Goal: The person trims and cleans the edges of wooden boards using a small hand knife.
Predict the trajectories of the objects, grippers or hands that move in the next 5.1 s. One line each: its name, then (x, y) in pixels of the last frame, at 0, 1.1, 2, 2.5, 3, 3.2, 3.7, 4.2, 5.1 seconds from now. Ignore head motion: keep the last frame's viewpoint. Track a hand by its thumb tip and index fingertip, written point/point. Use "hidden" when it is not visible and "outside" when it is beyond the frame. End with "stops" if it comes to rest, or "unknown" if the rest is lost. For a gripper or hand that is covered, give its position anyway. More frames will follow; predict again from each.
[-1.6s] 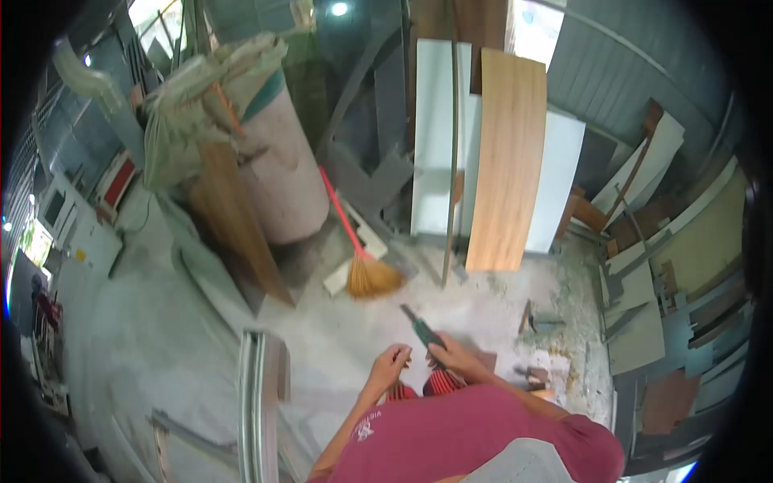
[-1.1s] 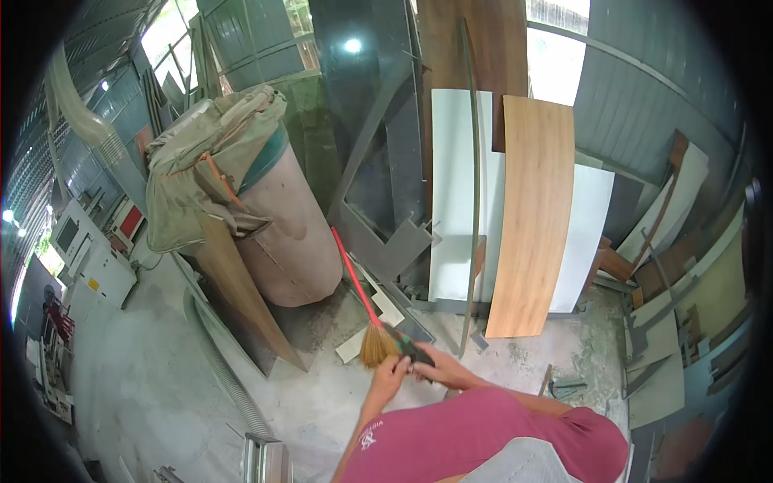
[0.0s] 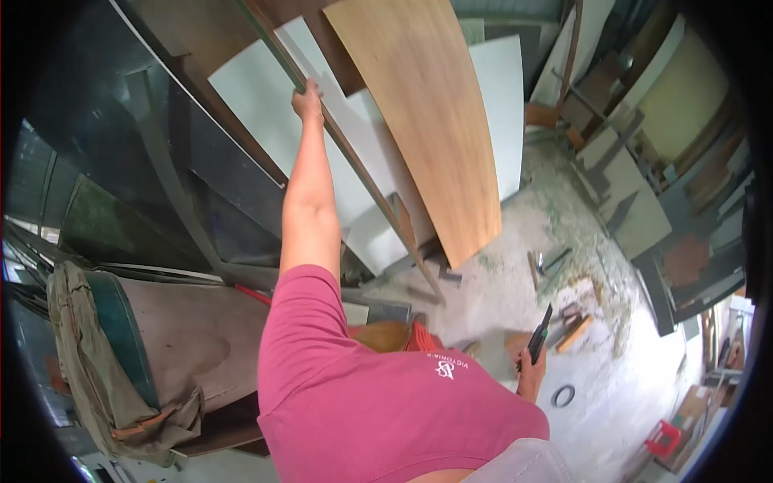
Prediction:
green-handled utility knife: (540, 334) (545, 460) (530, 463) (540, 445) (574, 399) (559, 398) (517, 389) (529, 392) (525, 331)
long narrow dark brown wooden strip: (332, 128) (509, 209) (556, 238) (549, 251) (521, 247) (504, 264) (506, 276) (524, 275) (287, 155)
left hand: (312, 77)/(309, 81) (658, 351)/(653, 320) (675, 378)/(670, 349) (657, 364)/(653, 343) (632, 379)/(632, 357) (617, 391)/(623, 367) (610, 387)/(620, 365) (558, 395)/(561, 379) (234, 133)/(260, 121)
right hand: (526, 349)/(530, 343) (534, 465)/(541, 460) (520, 467)/(525, 464) (529, 453)/(535, 448) (561, 419)/(579, 405) (543, 418)/(563, 404) (512, 401)/(518, 393) (521, 403)/(532, 393) (519, 346)/(528, 336)

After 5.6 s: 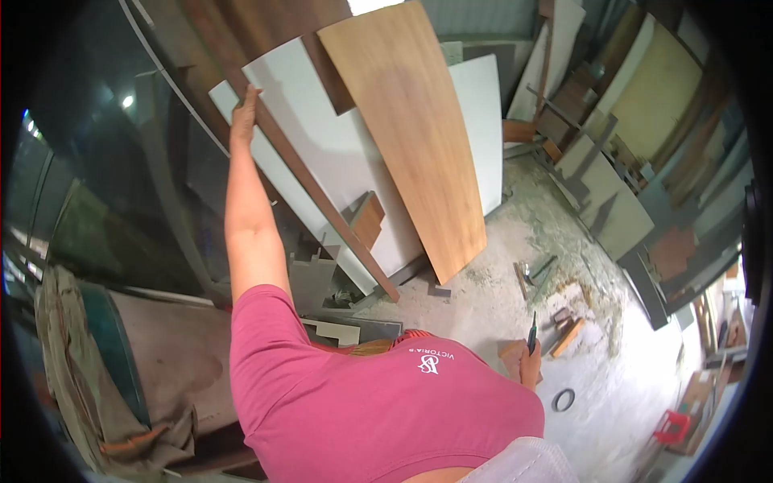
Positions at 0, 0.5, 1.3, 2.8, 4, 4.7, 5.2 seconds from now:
green-handled utility knife: (533, 334) (543, 356) (548, 303) (541, 153) (531, 97) hidden hidden
long narrow dark brown wooden strip: (278, 139) (289, 136) (492, 232) stops
wide light wood-grain board: (414, 139) (414, 139) (414, 139) (466, 90) (527, 90) (574, 139) (611, 144)
left hand: (252, 86)/(262, 92) (249, 86)/(245, 104) (462, 247)/(469, 257) (424, 22)/(395, 15) (510, 15)/(487, 4) (623, 85)/(620, 82) (673, 96)/(672, 119)
right hand: (526, 350)/(533, 341) (537, 371)/(549, 362) (540, 311)/(537, 311) (548, 162)/(545, 162) (540, 108)/(530, 99) (567, 125)/(555, 116) (592, 152)/(578, 132)

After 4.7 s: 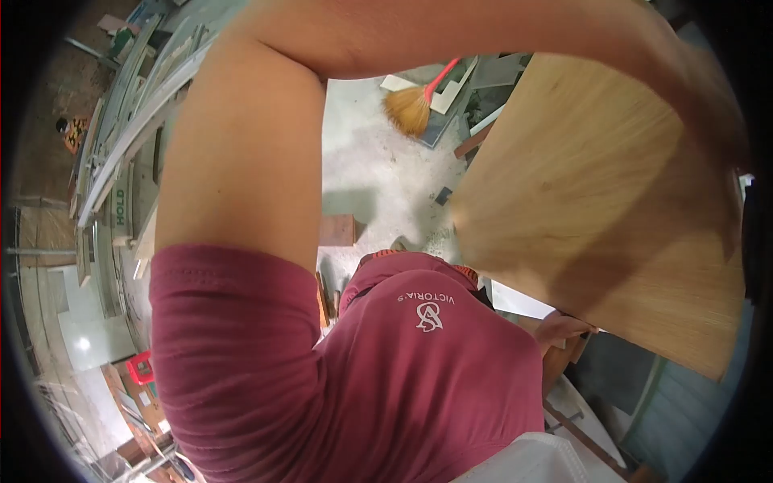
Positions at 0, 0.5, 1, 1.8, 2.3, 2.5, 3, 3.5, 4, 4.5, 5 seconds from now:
green-handled utility knife: hidden hidden hidden (316, 46) (288, 23) (223, 26) (262, 63) (293, 95) (297, 117) (280, 126) (303, 115)
wide light wood-grain board: (592, 199) (583, 196) (455, 63) (216, 95) (207, 83) (199, 87) (211, 88) (220, 112) (200, 153) (201, 172) (226, 170)
left hand: (687, 138)/(675, 82) (719, 108)/(652, 47) unknown
right hand: (586, 308)/(597, 309) (547, 307)/(575, 315) (507, 189)/(512, 190) (304, 66)/(317, 39) (287, 41)/(297, 19) (238, 52)/(237, 11) (271, 85)/(268, 50) (299, 110)/(300, 88) (299, 126)/(300, 114) (288, 132)/(288, 119) (310, 119)/(308, 110)

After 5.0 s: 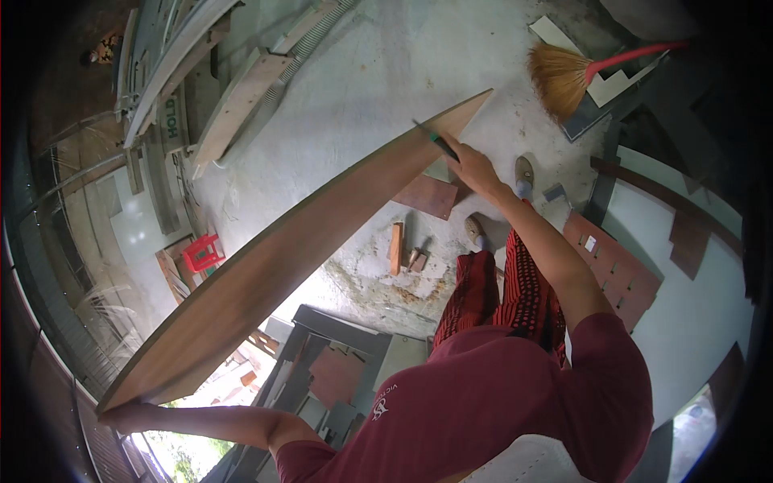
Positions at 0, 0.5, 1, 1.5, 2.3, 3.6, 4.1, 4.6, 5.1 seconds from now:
green-handled utility knife: (437, 140) (466, 110) (501, 118) (524, 124) (567, 201) outside (376, 476) (297, 425) (197, 466)
wide light wood-grain board: (308, 235) (335, 226) (357, 229) (373, 231) (176, 415) outside outside (282, 474) (280, 481)
right hand: (449, 156)/(447, 130) (471, 122)/(471, 104) unknown

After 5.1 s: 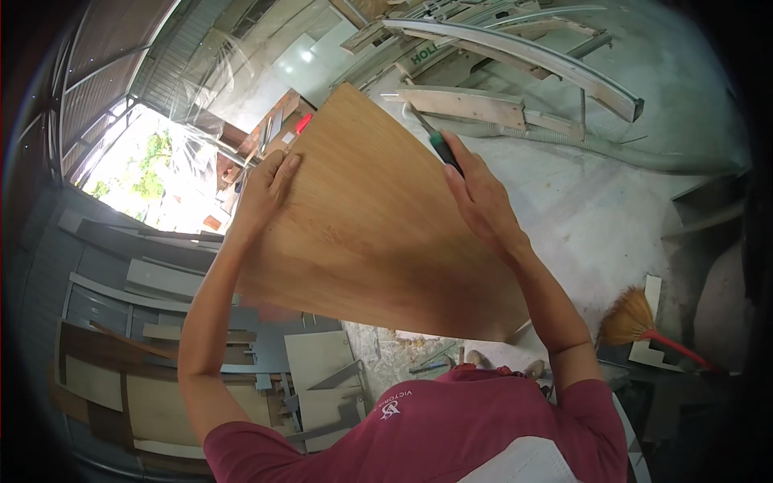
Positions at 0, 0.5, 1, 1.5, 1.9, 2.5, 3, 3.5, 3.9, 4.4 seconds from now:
green-handled utility knife: (438, 142) (439, 199) (522, 284) (523, 293) (531, 301) (544, 290) (558, 277) (496, 229) (393, 268) (412, 307)
wide light wood-grain board: (374, 229) (380, 249) (398, 277) (400, 292) (414, 304) (425, 292) (435, 280) (424, 246) (381, 271) (388, 258)
left hand: (296, 157)/(284, 176) (270, 193)/(269, 192) (253, 207)/(251, 219) (233, 221)/(230, 222) (231, 228)/(232, 231) unknown
right hand: (450, 170)/(453, 132) (451, 232)/(455, 196) (520, 296)/(526, 281) (523, 310)/(531, 292) (532, 314)/(536, 298) unknown

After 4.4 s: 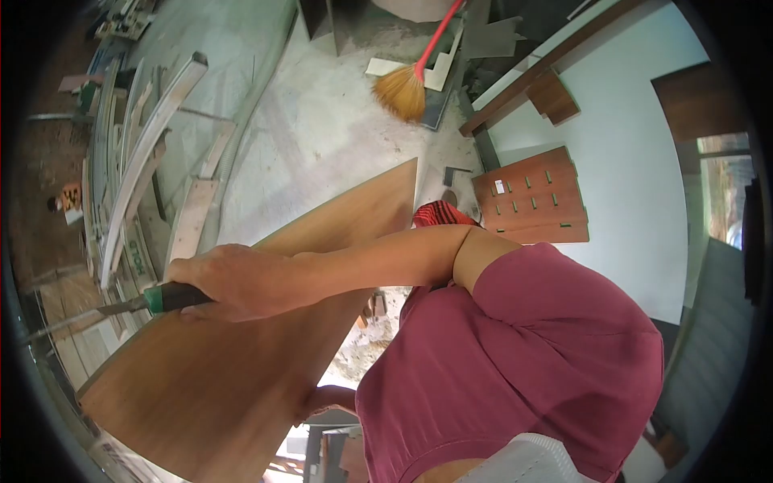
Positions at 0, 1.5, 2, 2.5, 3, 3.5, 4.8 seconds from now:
green-handled utility knife: (157, 298) (707, 237) (702, 125) (678, 85) (657, 68) (628, 51) hidden
wide light wood-grain board: (254, 338) (634, 72) (619, 44) (567, 43) (545, 52) (545, 52) hidden
left hand: (202, 463)/(186, 434) outside outside (266, 178)/(259, 199) (368, 228)/(374, 238) (338, 225)/(335, 219) (308, 264)/(317, 261)
right hand: (195, 319)/(188, 289) (724, 227)/(718, 217) (707, 109)/(704, 114) (665, 74)/(681, 74) (684, 56)/(684, 71) (617, 41)/(624, 45) (228, 150)/(233, 147)

